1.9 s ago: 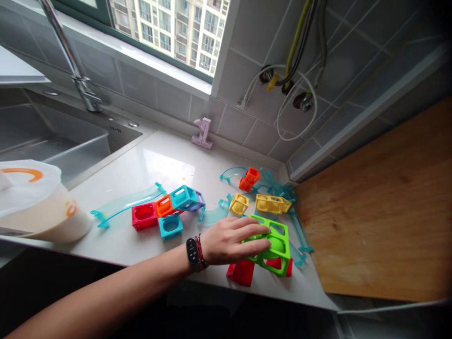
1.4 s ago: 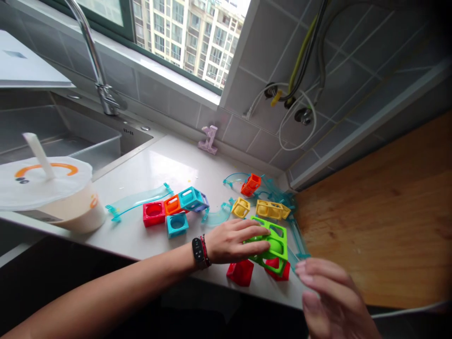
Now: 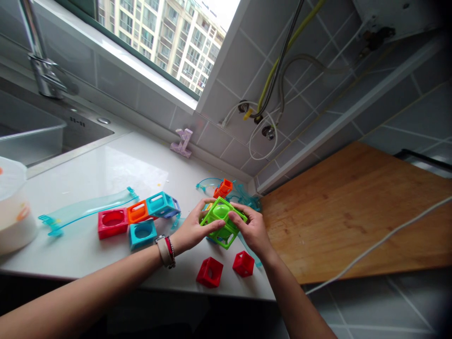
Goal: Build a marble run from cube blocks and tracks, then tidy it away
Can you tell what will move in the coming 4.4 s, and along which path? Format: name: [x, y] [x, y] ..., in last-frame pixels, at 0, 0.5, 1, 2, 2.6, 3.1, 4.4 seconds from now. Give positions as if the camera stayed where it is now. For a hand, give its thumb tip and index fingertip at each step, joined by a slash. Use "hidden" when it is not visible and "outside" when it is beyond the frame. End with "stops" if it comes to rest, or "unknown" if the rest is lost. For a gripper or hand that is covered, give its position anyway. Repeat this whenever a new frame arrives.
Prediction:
green cube block assembly: [223, 222] [223, 220] [223, 220] [223, 168] [228, 168] stops
red cube block: [210, 272] [210, 272] [210, 272] hidden [212, 264] [207, 265] [217, 254]
left hand: [226, 221]/[219, 203] [227, 224]/[220, 202] [225, 222]/[220, 201] [214, 235]/[221, 237] [225, 258]/[228, 255] [214, 294]/[201, 293] [214, 265]/[224, 246]
right hand: [230, 214]/[229, 205] [231, 212]/[230, 204] [231, 217]/[231, 204] [222, 168]/[225, 162] [236, 173]/[234, 172] [208, 245]/[211, 239] [246, 274]/[249, 251]

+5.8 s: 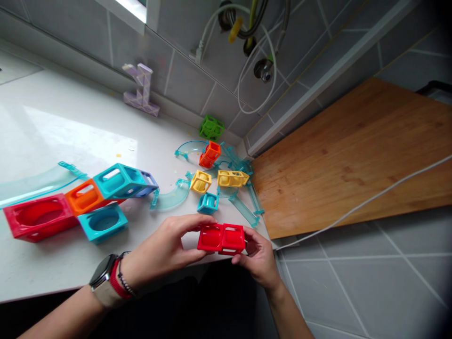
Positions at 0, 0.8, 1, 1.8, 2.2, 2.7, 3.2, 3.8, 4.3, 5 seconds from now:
red cube block: [210, 237] [206, 237] [210, 240] [223, 248] [228, 247] [217, 240] [215, 247] [206, 247] [203, 244] [201, 246]
red cube block: [233, 239] [221, 233] [227, 238] [234, 247] [237, 246] [227, 240] [225, 246] [220, 246] stops
left hand: [211, 251]/[218, 228] [214, 245]/[225, 233] [221, 251]/[231, 243] [226, 264]/[239, 255] [228, 259]/[241, 250] [215, 253]/[231, 240] [219, 261]/[230, 237] [215, 264]/[221, 233] [210, 263]/[215, 231] [195, 257]/[210, 242]
right hand: [233, 260]/[235, 228] [231, 250]/[233, 235] outside/[140, 312] outside/[158, 321] outside/[192, 332] [231, 273]/[229, 265] [220, 257]/[227, 230] [217, 250]/[220, 229] stops

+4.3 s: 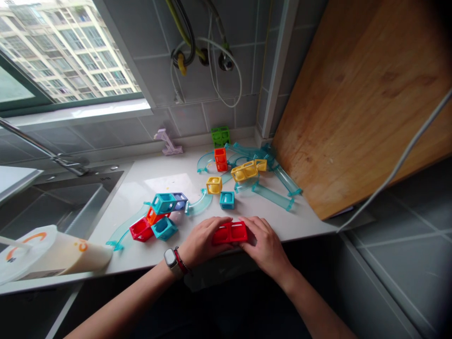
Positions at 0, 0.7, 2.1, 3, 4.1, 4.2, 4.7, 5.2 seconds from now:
red cube block: [222, 234] [220, 235] [217, 235] [217, 235] [218, 242] [218, 239] [224, 234] [224, 237]
red cube block: [141, 230] [141, 230] [142, 232] [203, 267] [290, 289] [287, 285] [281, 282] [287, 286]
left hand: [234, 248]/[232, 221] [218, 244]/[226, 231] [149, 235]/[156, 222] [210, 273]/[212, 256] [223, 257]/[221, 233] [224, 254]/[221, 230] [236, 245]/[236, 223] [233, 247]/[237, 229]
right hand: [242, 239]/[238, 217] [241, 238]/[238, 218] [242, 237]/[237, 218] [244, 262]/[255, 224] [306, 302]/[299, 262] [300, 297]/[295, 260] [291, 291]/[287, 258] [298, 283]/[283, 263]

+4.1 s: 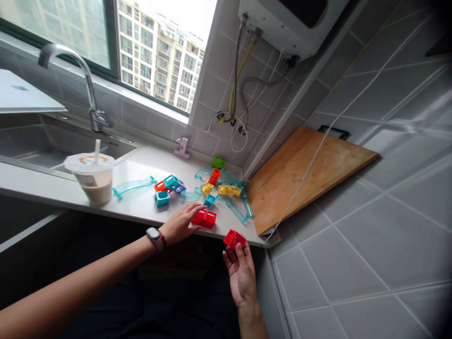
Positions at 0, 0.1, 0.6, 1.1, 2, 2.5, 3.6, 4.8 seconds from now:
red cube block: [199, 218] [199, 216] [202, 218] [202, 219] [174, 247] [169, 280] [162, 286] [168, 284]
red cube block: [210, 219] [211, 219] [211, 219] [210, 220] [188, 247] [188, 276] [182, 278] [185, 275]
red cube block: [234, 241] [234, 240] [231, 240] [233, 244] [221, 245] [212, 249] [210, 263] [212, 271]
left hand: [201, 225]/[208, 208] [201, 224]/[208, 208] [208, 225]/[214, 211] [206, 225]/[214, 214] [177, 253]/[191, 237] [178, 295]/[188, 263] [171, 304]/[178, 271] [176, 295]/[185, 268]
right hand: [240, 245]/[241, 236] [238, 244]/[240, 236] [234, 243]/[236, 235] [239, 241]/[233, 238] [224, 242]/[218, 238] [215, 247]/[212, 243] [213, 259]/[207, 254] [222, 263]/[209, 263]

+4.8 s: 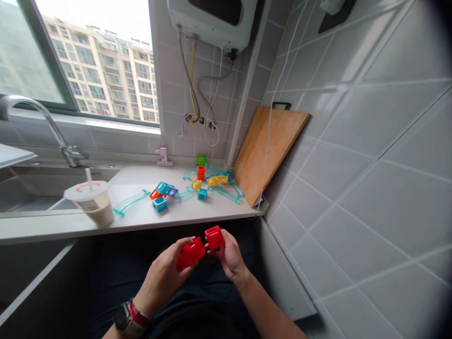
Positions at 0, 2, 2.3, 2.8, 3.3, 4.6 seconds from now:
red cube block: [184, 258] [233, 228] [224, 229] [211, 234] [211, 238] [217, 234]
red cube block: [196, 250] [238, 226] [230, 226] [215, 229] [218, 234] [232, 229]
red cube block: [215, 237] [244, 224] [237, 223] [221, 221] [227, 230] [246, 224]
left hand: [193, 262]/[194, 241] [241, 234]/[237, 222] [232, 235]/[227, 221] [221, 232]/[213, 223] [223, 242]/[216, 226] [227, 243]/[223, 224]
right hand: [220, 229]/[212, 234] [254, 214]/[245, 222] [250, 216]/[237, 215] [218, 225]/[217, 212] [231, 243]/[226, 226] [245, 240]/[235, 220]

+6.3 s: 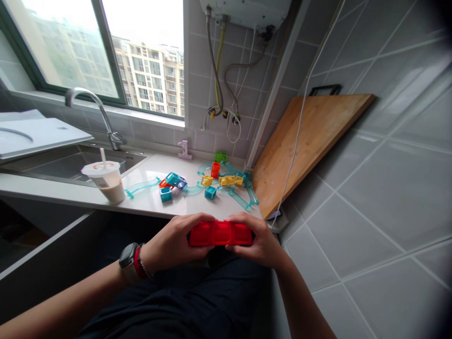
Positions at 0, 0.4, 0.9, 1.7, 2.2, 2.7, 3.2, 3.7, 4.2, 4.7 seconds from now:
red cube block: [201, 234] [217, 223] [212, 222] [207, 228] [209, 220] [213, 232] [216, 248] [219, 249] [224, 250] [214, 253]
red cube block: [222, 234] [232, 224] [228, 224] [223, 227] [221, 209] [220, 218] [217, 230] [218, 231] [219, 234] [211, 238]
red cube block: [242, 234] [246, 227] [244, 227] [239, 226] [232, 200] [226, 203] [218, 211] [217, 212] [214, 216] [206, 220]
left hand: [209, 246]/[215, 226] [211, 244]/[232, 213] [209, 235]/[230, 226] [236, 236]/[232, 223] [230, 208]/[231, 204] [226, 213]/[230, 208] [215, 218]/[225, 217] [217, 220]/[224, 217] [213, 228]/[218, 225] [206, 236]/[215, 227]
right hand: [229, 251]/[227, 225] [239, 235]/[230, 215] [236, 234]/[231, 215] [231, 233]/[224, 218] [234, 217]/[241, 197] [223, 223]/[224, 215] [222, 228]/[219, 224] [222, 228]/[219, 224] [221, 227]/[217, 223] [216, 235]/[214, 226]

